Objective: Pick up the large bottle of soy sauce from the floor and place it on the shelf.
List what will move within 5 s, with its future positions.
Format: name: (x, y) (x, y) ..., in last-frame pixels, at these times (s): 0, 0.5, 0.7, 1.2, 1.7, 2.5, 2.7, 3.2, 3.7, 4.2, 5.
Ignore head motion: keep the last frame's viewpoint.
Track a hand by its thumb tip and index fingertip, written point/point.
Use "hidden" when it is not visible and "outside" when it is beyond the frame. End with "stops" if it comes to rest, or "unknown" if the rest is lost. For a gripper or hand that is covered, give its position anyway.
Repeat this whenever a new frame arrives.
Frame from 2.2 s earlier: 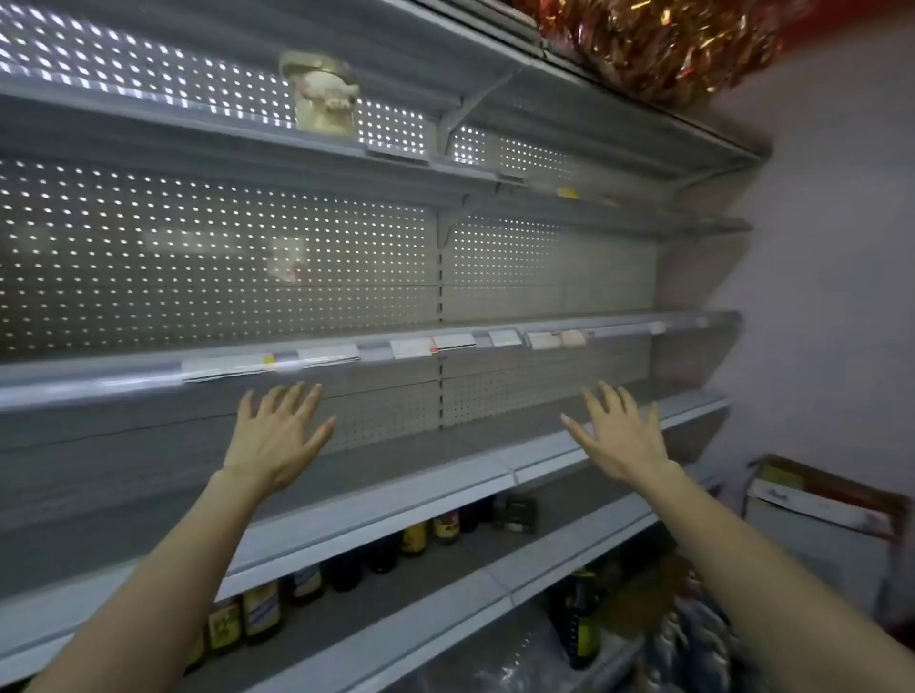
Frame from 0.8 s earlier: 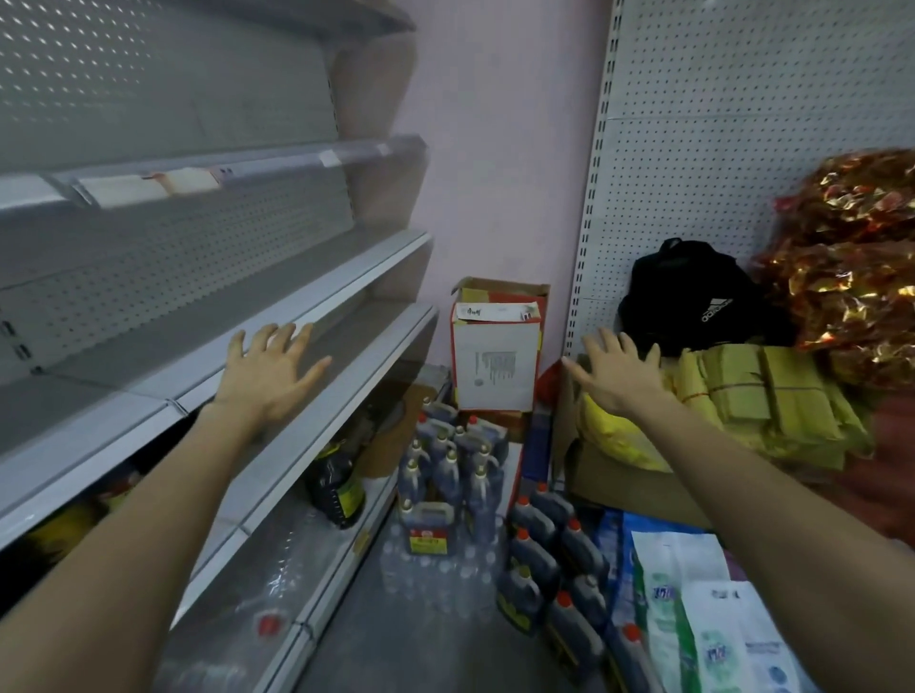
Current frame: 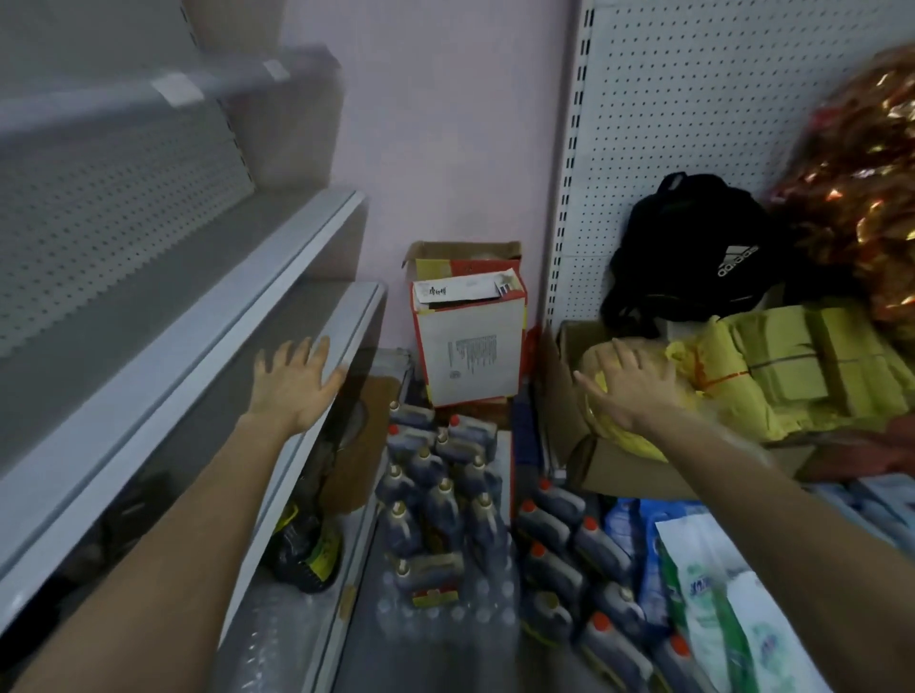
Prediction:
large soy sauce jug with gold cap: (486, 527) (486, 527) (486, 527) (486, 527) (486, 527) (500, 522) (497, 504) (483, 425) (433, 306) (284, 193) (100, 249)
left hand: (342, 362)/(322, 329) (377, 409)/(364, 389) (400, 427)/(384, 423) (443, 500)/(434, 488) (473, 505)/(463, 495) (485, 509)/(473, 473) (489, 506)/(482, 464) (474, 443)/(464, 409) (427, 317)/(402, 289) (253, 179)/(233, 168) (53, 204)/outside
right hand: (578, 371)/(600, 342) (515, 412)/(536, 400) (507, 428)/(523, 419) (492, 504)/(509, 496) (480, 529)/(488, 536) (494, 509)/(500, 513) (490, 490)/(494, 491) (471, 393)/(472, 383) (418, 233)/(420, 232) (255, 46)/(255, 73) outside

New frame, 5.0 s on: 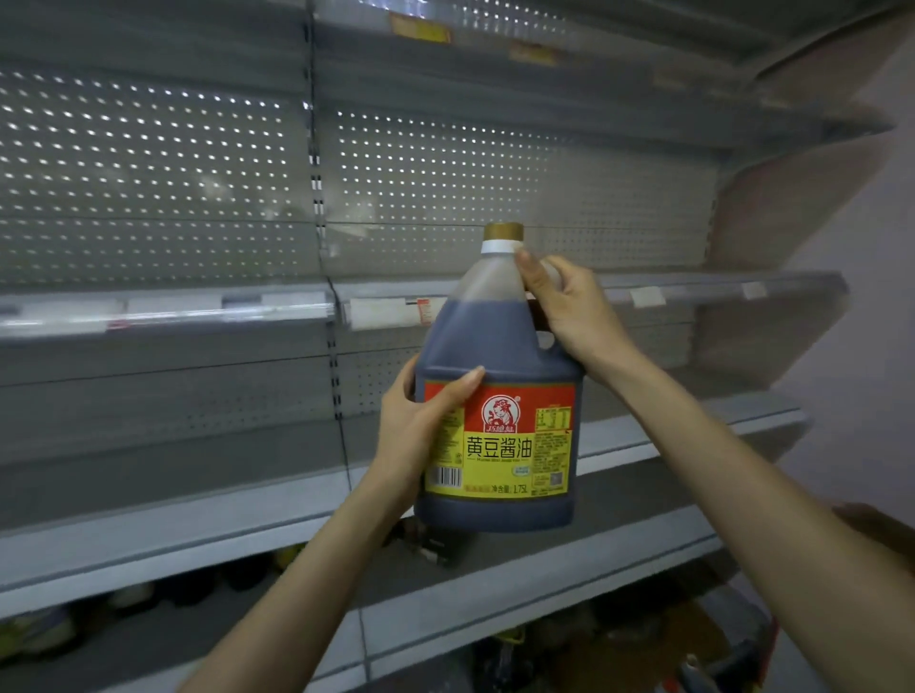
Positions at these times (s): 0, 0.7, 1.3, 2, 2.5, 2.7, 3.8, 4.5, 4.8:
large soy sauce jug with gold cap: (500, 396) (74, 463) outside outside outside outside outside outside outside
left hand: (487, 379)/(459, 360) (9, 451)/(52, 389) outside outside outside outside outside outside outside
right hand: (516, 252)/(519, 290) (27, 207)/(92, 231) outside outside outside outside outside outside outside

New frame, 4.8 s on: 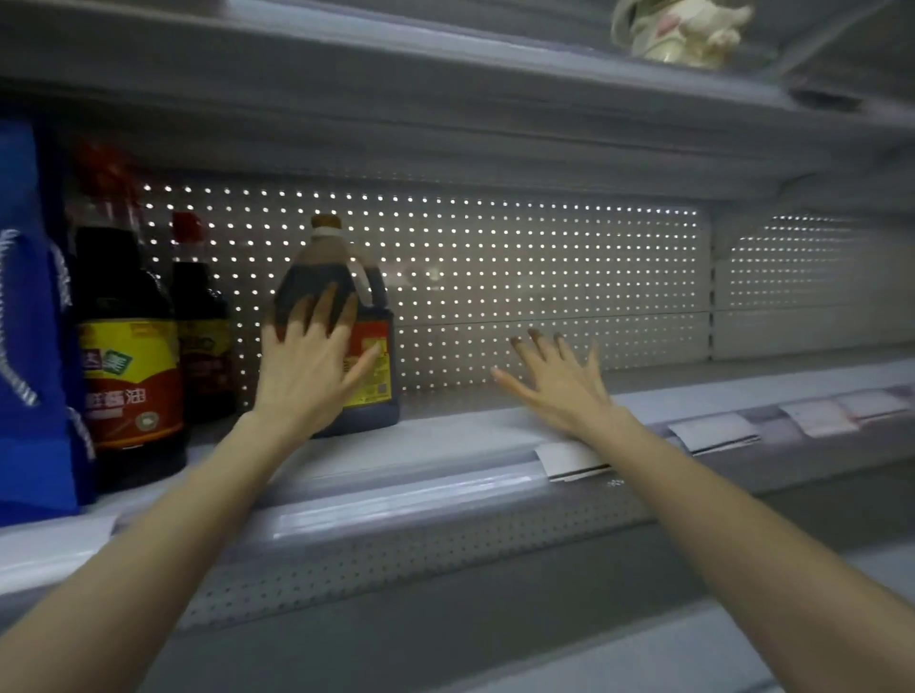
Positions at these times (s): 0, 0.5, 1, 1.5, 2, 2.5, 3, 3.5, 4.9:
left hand: (376, 339)/(348, 293) (527, 355)/(504, 302) outside/(870, 329) outside outside outside outside outside outside
right hand: (496, 370)/(511, 331) (740, 365)/(761, 313) outside unknown

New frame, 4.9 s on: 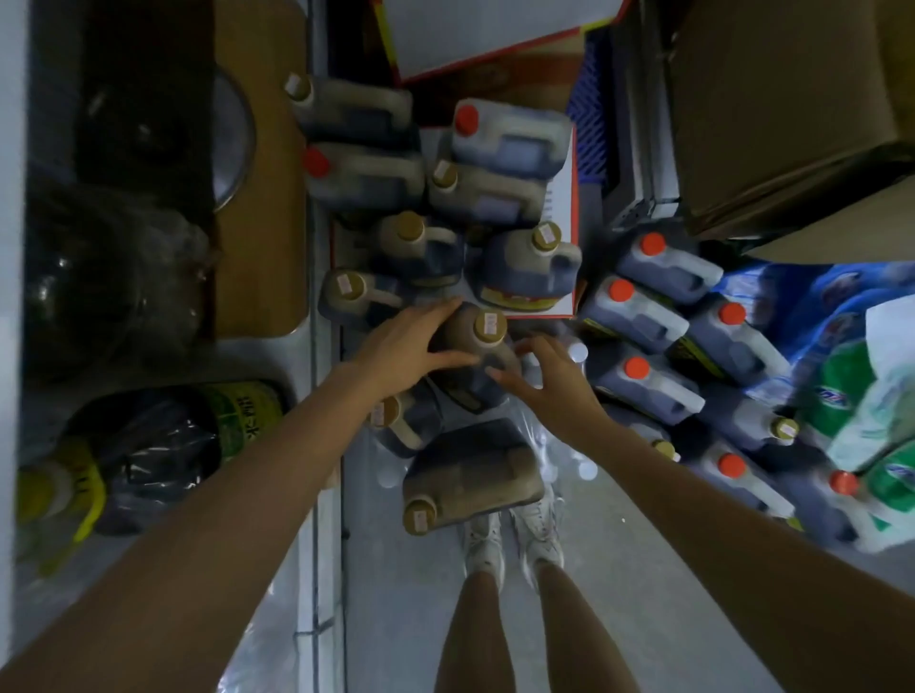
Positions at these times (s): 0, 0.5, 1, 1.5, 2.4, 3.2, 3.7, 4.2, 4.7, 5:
large soy sauce jug with gold cap: (476, 359) (489, 339) (489, 335) (513, 313) hidden hidden hidden hidden hidden hidden
left hand: (472, 355)/(464, 295) (510, 328)/(490, 273) (474, 355)/(501, 285) (497, 351)/(493, 266) unknown
right hand: (492, 377)/(512, 365) (524, 322)/(523, 334) (517, 303)/(526, 324) (502, 292)/(515, 286) unknown

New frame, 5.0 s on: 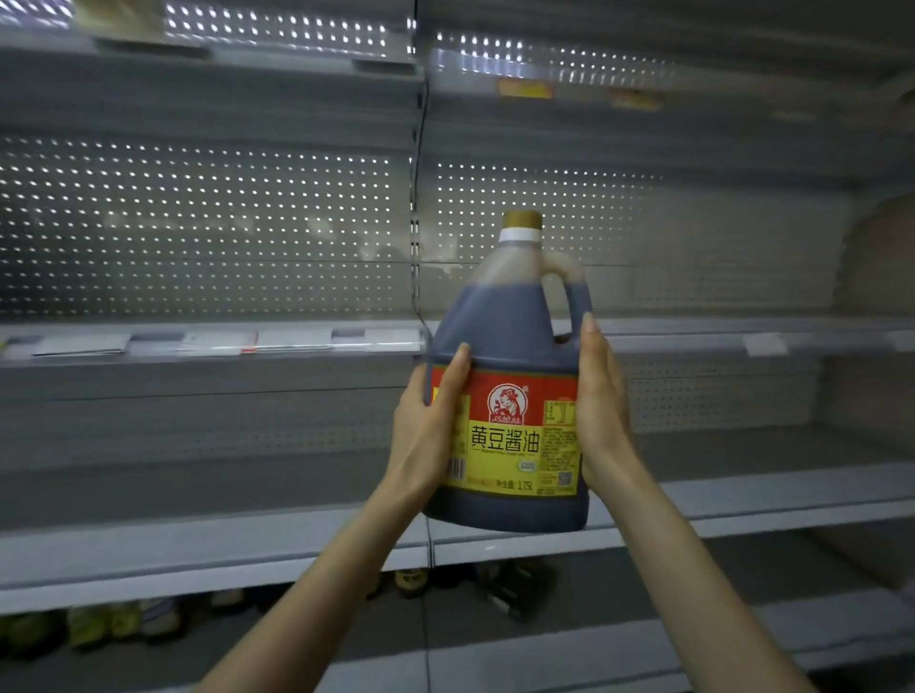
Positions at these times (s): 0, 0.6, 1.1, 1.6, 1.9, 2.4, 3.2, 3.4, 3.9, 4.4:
large soy sauce jug with gold cap: (509, 389) (174, 425) outside outside outside outside outside outside outside outside
left hand: (471, 351)/(470, 366) (91, 387)/(179, 399) outside outside outside outside outside outside outside outside
right hand: (580, 318)/(548, 350) (212, 326)/(235, 348) outside outside outside outside outside outside outside outside

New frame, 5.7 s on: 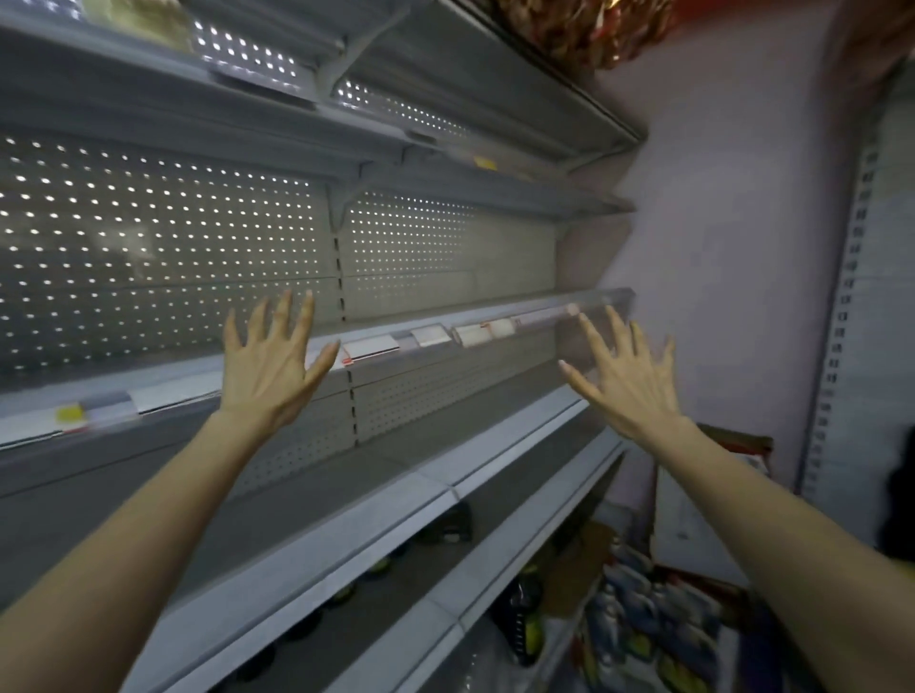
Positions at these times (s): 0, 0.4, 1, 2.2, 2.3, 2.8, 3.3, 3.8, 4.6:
left hand: (336, 337)/(302, 290) (489, 378)/(459, 343) (534, 395)/(518, 355) (627, 444)/(613, 421) (624, 447)/(611, 424) (608, 441)/(601, 422) (619, 474)/(615, 460) (625, 529)/(620, 517) (671, 605)/(664, 588)
right hand: (562, 361)/(584, 310) (718, 408)/(745, 355) (708, 427)/(749, 388) (741, 466)/(765, 446) (732, 467)/(756, 449) (689, 454)/(712, 442) (688, 491)/(710, 484) (683, 554)/(703, 550) (688, 621)/(710, 624)

